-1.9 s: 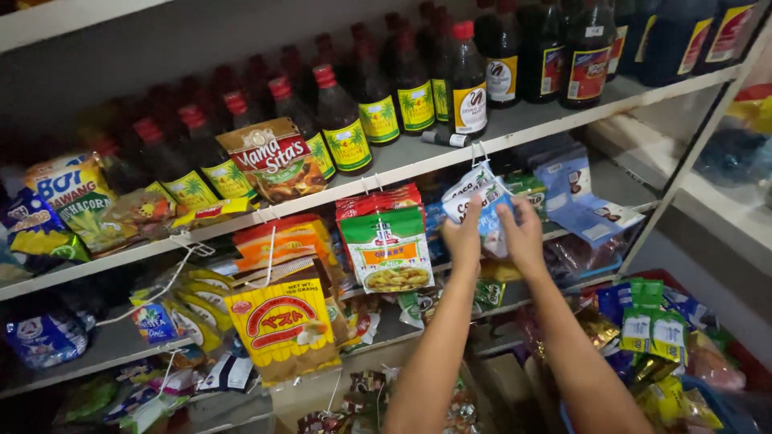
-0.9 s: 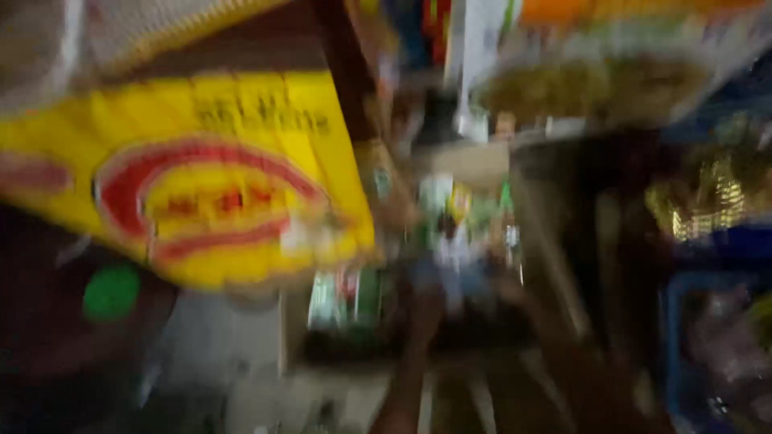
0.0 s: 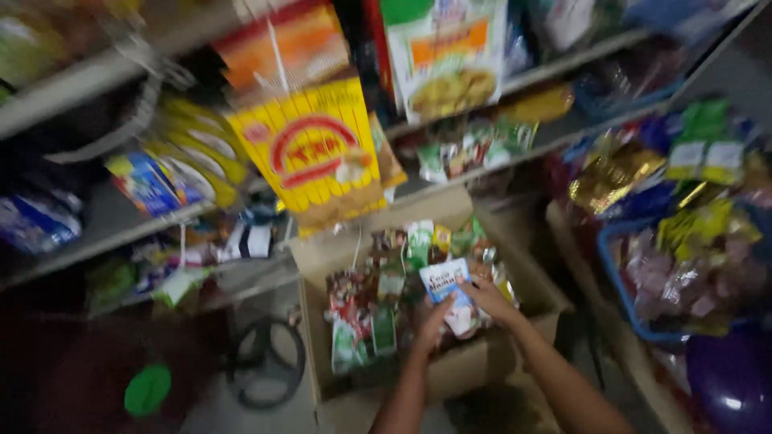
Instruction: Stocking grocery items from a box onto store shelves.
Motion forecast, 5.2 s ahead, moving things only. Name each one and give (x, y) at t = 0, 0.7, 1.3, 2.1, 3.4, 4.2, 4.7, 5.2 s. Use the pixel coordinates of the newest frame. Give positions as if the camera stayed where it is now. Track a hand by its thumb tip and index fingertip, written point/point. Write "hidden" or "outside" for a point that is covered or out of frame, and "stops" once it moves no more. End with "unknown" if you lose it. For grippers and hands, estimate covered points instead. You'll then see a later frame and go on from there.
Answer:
blue and white Coco Mama pouch: (451, 295) (641, 92) (646, 24) (551, 52) hidden (566, 13) (566, 13) hidden
blue and white Coco Mama pouch: hidden hidden hidden hidden (441, 301) (493, 259) (708, 148) (747, 55)
left hand: (454, 289)/(454, 286) (648, 58)/(641, 53) outside (556, 38)/(551, 40) (441, 299)/(430, 297) (488, 242)/(489, 237) (675, 106)/(662, 106) (705, 13)/(682, 20)
right hand: (459, 283)/(453, 285) outside outside (573, 61)/(580, 58) (434, 300)/(440, 295) (504, 244)/(497, 244) outside outside

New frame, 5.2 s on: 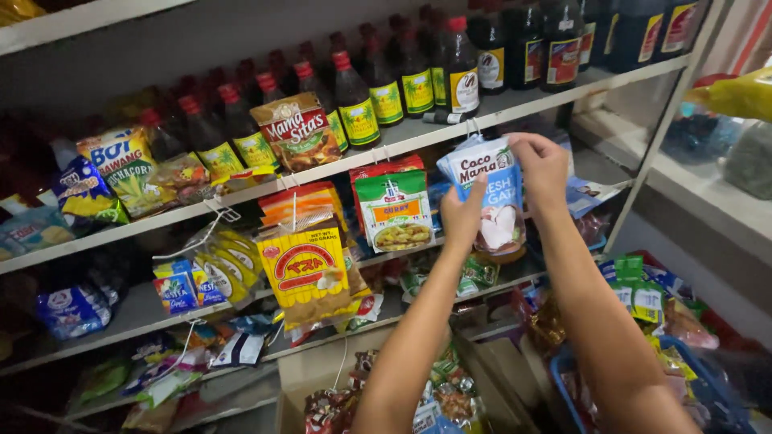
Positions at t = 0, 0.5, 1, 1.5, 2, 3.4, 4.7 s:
blue and white Coco Mama pouch: (492, 197) (487, 199) (477, 185) (477, 185) (477, 185) (477, 185) hidden
blue and white Coco Mama pouch: hidden hidden hidden hidden (422, 407) (528, 215) (523, 219)
left hand: (483, 175)/(484, 178) (476, 180)/(479, 185) (468, 237)/(468, 234) (418, 352)/(418, 346) (408, 408)/(401, 403) (519, 195)/(518, 196) (509, 197)/(512, 199)
right hand: (514, 136)/(510, 134) (516, 148)/(504, 148) (502, 234)/(501, 234) (429, 349)/(427, 349) (410, 396)/(419, 390) (548, 169)/(546, 166) (543, 175)/(533, 171)

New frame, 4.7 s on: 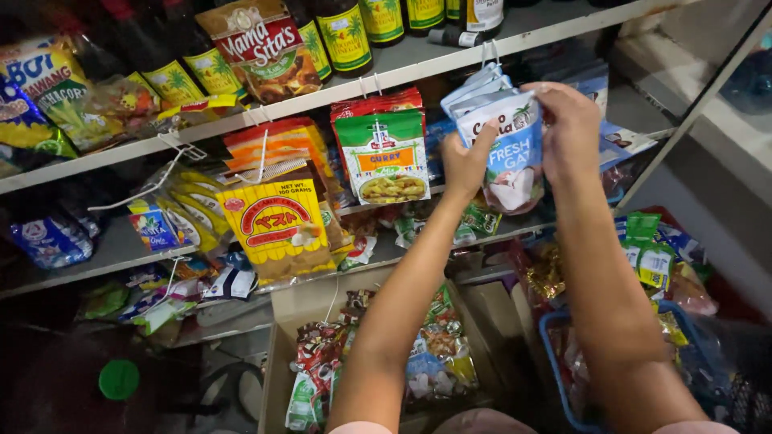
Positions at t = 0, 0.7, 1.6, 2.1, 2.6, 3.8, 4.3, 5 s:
blue and white Coco Mama pouch: (509, 153) (491, 147) (491, 147) (491, 147) (491, 147) hidden hidden hidden
blue and white Coco Mama pouch: hidden hidden (408, 359) (418, 340) (489, 230) (510, 189) (507, 190) (495, 193)
left hand: (493, 124)/(498, 127) (445, 200)/(448, 195) (402, 342)/(405, 332) (417, 322)/(410, 314) (485, 202)/(468, 208) (507, 147)/(492, 155) (498, 150)/(487, 157) (485, 155)/(477, 152)
right hand: (537, 95)/(525, 89) (449, 221)/(446, 206) (403, 346)/(406, 340) (424, 326)/(419, 324) (516, 196)/(512, 189) (541, 134)/(531, 131) (534, 144)/(533, 137) (518, 161)/(518, 153)

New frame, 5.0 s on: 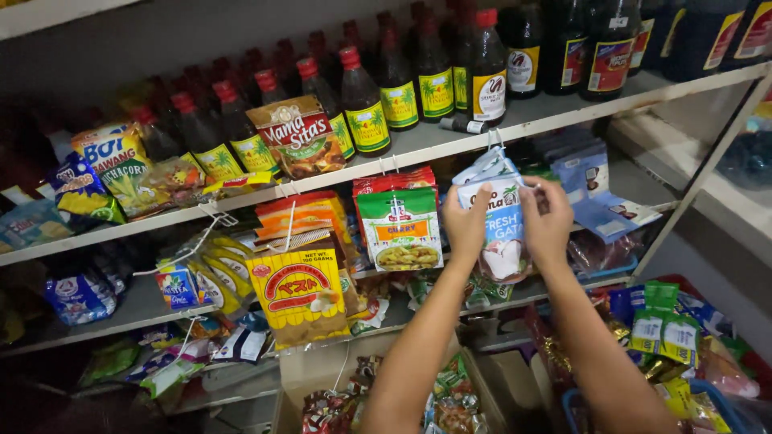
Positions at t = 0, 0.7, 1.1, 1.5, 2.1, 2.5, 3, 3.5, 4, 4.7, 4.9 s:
blue and white Coco Mama pouch: (436, 430) (436, 430) (436, 430) (428, 425) (423, 383) (478, 362) (538, 268) (537, 261) (516, 246) (463, 255) (463, 255)
left hand: (488, 185)/(480, 184) (486, 292)/(485, 275) (434, 368)/(434, 357) (424, 418)/(417, 407) (427, 357)/(429, 350) (492, 276)/(488, 268) (533, 199)/(528, 197) (530, 204)/(525, 201) (510, 222)/(494, 215) (455, 302)/(453, 281) (409, 330)/(410, 314)
right hand: (522, 193)/(522, 185) (502, 286)/(519, 279) (439, 374)/(439, 371) (441, 425)/(440, 412) (442, 352)/(442, 350) (509, 268)/(511, 259) (547, 192)/(547, 186) (551, 198)/(540, 192) (527, 227)/(543, 214) (463, 292)/(468, 287) (412, 327)/(413, 318)

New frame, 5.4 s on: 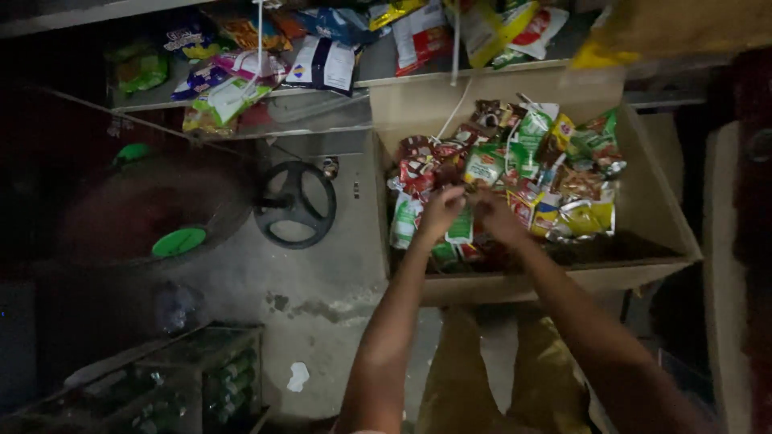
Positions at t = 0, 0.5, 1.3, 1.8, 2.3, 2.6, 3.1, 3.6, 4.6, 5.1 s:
green and white vinegar pouch: (460, 224) (454, 237) (727, 213) hidden hidden hidden hidden hidden hidden hidden
left hand: (465, 199)/(463, 186) (466, 217)/(454, 214) (729, 150)/(737, 125) unknown
right hand: (477, 214)/(465, 200) (465, 239)/(467, 239) outside/(770, 131) unknown

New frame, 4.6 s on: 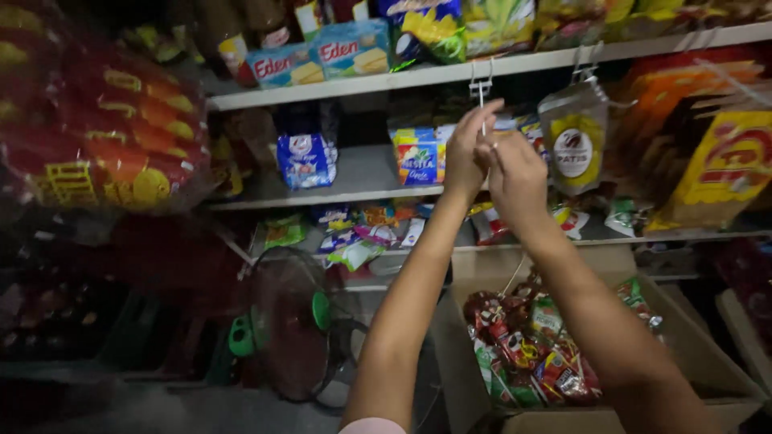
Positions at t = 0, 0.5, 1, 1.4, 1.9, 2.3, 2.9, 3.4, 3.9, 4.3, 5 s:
yellow and brown sachet: hidden hidden hidden (559, 349) (579, 363) (587, 368) (518, 359) (462, 326) (471, 316) hidden hidden
red coffee sachet: hidden hidden hidden hidden hidden hidden hidden hidden (511, 327) (516, 232) (495, 103)
left hand: (492, 128)/(496, 102) (500, 125)/(500, 99) (525, 275)/(529, 268) (562, 354)/(557, 345) (579, 362)/(567, 360) (583, 367)/(575, 363) (508, 352)/(510, 352) (495, 344)/(482, 337) (510, 329)/(501, 322) (511, 229)/(504, 211) (491, 61)/(486, 64)
right hand: (484, 151)/(484, 146) (499, 133)/(499, 122) (533, 282)/(530, 276) (577, 360)/(574, 353) (583, 372)/(585, 357) (588, 367)/(583, 364) (526, 357)/(521, 354) (535, 388)/(531, 373) (535, 351)/(533, 332) (529, 226)/(531, 214) (520, 66)/(509, 66)

